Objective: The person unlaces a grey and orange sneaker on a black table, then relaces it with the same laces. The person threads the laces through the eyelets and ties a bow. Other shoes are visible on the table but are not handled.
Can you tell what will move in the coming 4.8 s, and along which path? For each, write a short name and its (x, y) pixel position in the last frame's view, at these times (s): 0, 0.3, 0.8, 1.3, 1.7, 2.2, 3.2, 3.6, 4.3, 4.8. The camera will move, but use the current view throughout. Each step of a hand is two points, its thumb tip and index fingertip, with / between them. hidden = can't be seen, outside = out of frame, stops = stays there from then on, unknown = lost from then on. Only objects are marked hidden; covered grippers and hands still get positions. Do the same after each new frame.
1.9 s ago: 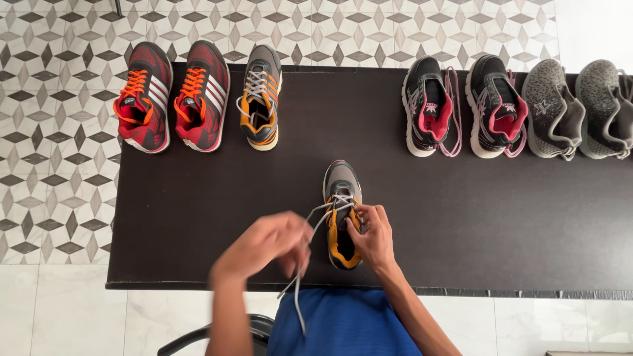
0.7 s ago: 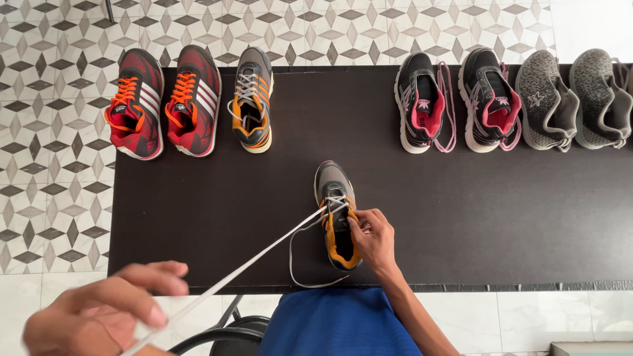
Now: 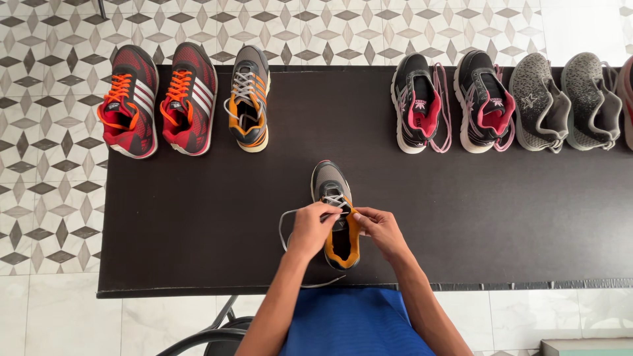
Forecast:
light grey shoelace: (331, 202) (331, 202) (300, 214) (344, 206) (363, 209) (335, 201) (328, 207) (307, 208) stops
left hand: (339, 213)/(341, 207) (344, 214)/(341, 212) (346, 217)/(344, 210) (327, 220)/(314, 204) (328, 217)/(318, 210) (321, 217)/(320, 214) (309, 214)/(308, 213) (237, 200)/(240, 199) (292, 215)/(298, 212) (285, 198)/(281, 203)
right hand: (356, 215)/(349, 211) (357, 215)/(350, 211) (356, 211)/(351, 213) (488, 197)/(480, 195) (574, 219)/(570, 217) (357, 214)/(353, 208) (330, 225)/(331, 201) (339, 225)/(349, 191) (339, 216)/(346, 209) (340, 216)/(345, 209)

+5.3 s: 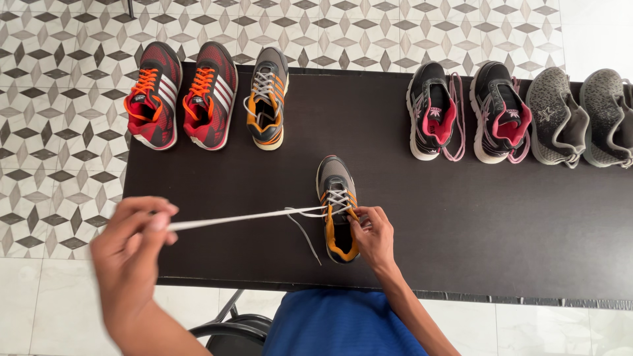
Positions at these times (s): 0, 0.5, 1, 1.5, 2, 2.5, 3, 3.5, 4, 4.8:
light grey shoelace: (307, 210) (318, 212) (332, 200) (324, 204) (325, 203) (326, 204) (348, 207) (359, 213) (341, 205) (335, 204)
left hand: (166, 218)/(171, 229) (219, 255)/(233, 255) (349, 216)/(349, 212) (351, 219)/(344, 218) (351, 216)/(346, 217) (349, 215)/(346, 217) (337, 222)/(325, 200) (337, 220)/(322, 206) (330, 222)/(328, 219) (327, 221)/(327, 216)
right hand: (350, 218)/(353, 211) (357, 216)/(355, 209) (358, 216)/(354, 210) (357, 216)/(353, 210) (360, 208)/(354, 209) (358, 210)/(354, 210) (444, 201)/(438, 199) (517, 223)/(513, 218) (364, 218)/(362, 213) (333, 223)/(340, 217)

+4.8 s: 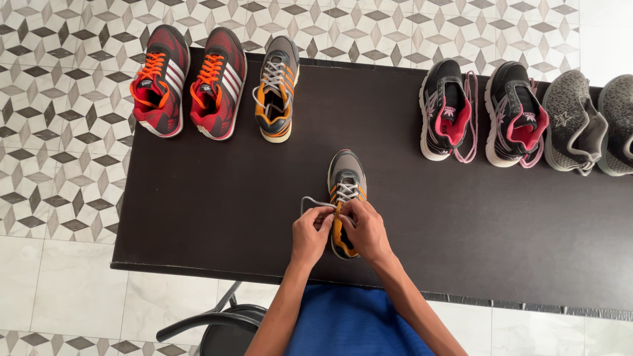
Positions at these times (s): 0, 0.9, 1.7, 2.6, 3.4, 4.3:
light grey shoelace: (341, 197) (328, 207) (331, 201) (337, 199) (345, 192) (345, 191)
left hand: (333, 214)/(333, 209) (226, 238)/(231, 235) (280, 184)/(296, 185) (310, 191)/(283, 171) (345, 212)/(347, 205) (346, 208)/(339, 187)
right hand: (339, 216)/(346, 210) (349, 222)/(361, 198) (356, 215)/(359, 207) (355, 217)/(363, 203) stops

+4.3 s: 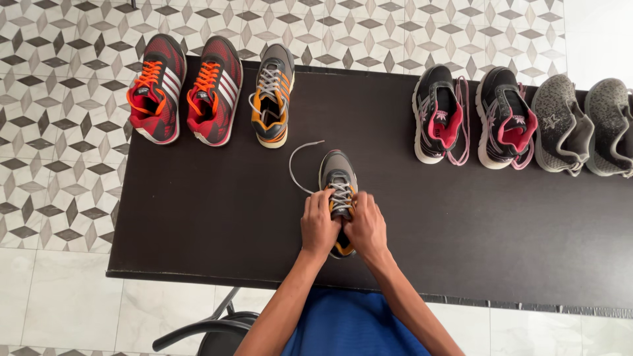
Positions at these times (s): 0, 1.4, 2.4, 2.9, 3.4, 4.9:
left hand: (340, 211)/(332, 190) (321, 201)/(325, 194) (329, 189)/(328, 185) (327, 187)/(328, 186) (326, 196)/(327, 191) (322, 199)/(326, 193)
right hand: (349, 217)/(355, 202) (346, 217)/(355, 194) (351, 193)/(348, 185) (351, 193)/(352, 188) (353, 199)/(350, 193) (354, 202)/(353, 198)

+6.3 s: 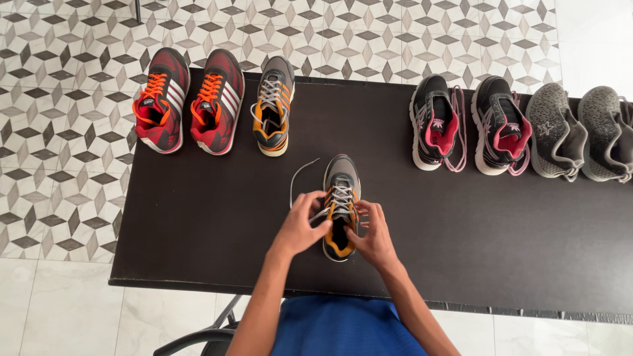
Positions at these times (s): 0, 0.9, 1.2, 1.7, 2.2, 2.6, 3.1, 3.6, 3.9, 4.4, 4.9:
light grey shoelace: (336, 201) (334, 204) (332, 205) (320, 206) (342, 199) (336, 201) (334, 202) (333, 202) (333, 201) (332, 202) (347, 205)
left hand: (327, 224)/(323, 198) (321, 216)/(318, 211) (319, 211)/(314, 211) (219, 193)/(229, 202) (327, 217)/(331, 206) (348, 221)/(347, 216) (351, 219)/(349, 214) (352, 221)/(349, 218) (352, 221)/(348, 219) (349, 220)/(345, 217) (336, 231)/(324, 204)
right hand: (346, 229)/(355, 204) (350, 224)/(353, 204) (350, 223)/(353, 206) (351, 221)/(352, 206) (354, 221)/(355, 211) (355, 221)/(356, 213) (356, 219)/(353, 212) (361, 221)/(353, 213) (359, 219)/(353, 214) (354, 215)/(352, 215) (447, 201)/(444, 200)

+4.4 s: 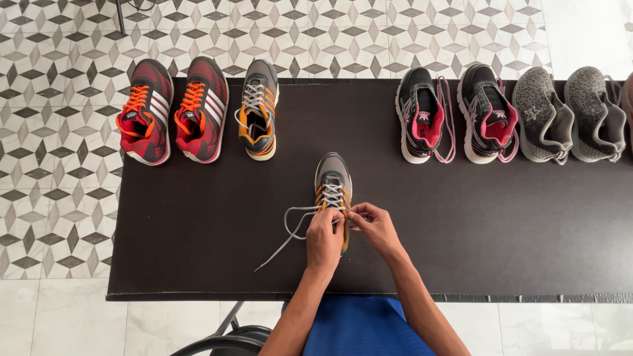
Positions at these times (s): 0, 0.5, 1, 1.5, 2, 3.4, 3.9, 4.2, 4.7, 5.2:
grey and orange sneaker: (333, 205) (339, 203) (339, 201) (340, 204) (340, 203) (347, 210) (345, 216) stops
light grey shoelace: (327, 201) (342, 203) (349, 203) (349, 205) (349, 204) (351, 210) (346, 213) (344, 211) (349, 218) (345, 211)
left hand: (344, 219)/(340, 216) (332, 230)/(318, 203) (332, 222)/(324, 206) (341, 214)/(344, 205) (345, 214)/(340, 209) (327, 234)/(316, 214) (311, 245)/(311, 248) (331, 250)/(325, 254) (337, 196)/(359, 199) (323, 209)/(328, 195)
right hand: (350, 212)/(348, 213) (442, 194)/(439, 193) (503, 202)/(499, 201) (498, 195)/(494, 191) (501, 198)/(498, 193) (451, 191)/(454, 180) (416, 209)/(413, 196) (361, 216)/(356, 211) (354, 240)/(352, 235) (361, 225)/(358, 214)

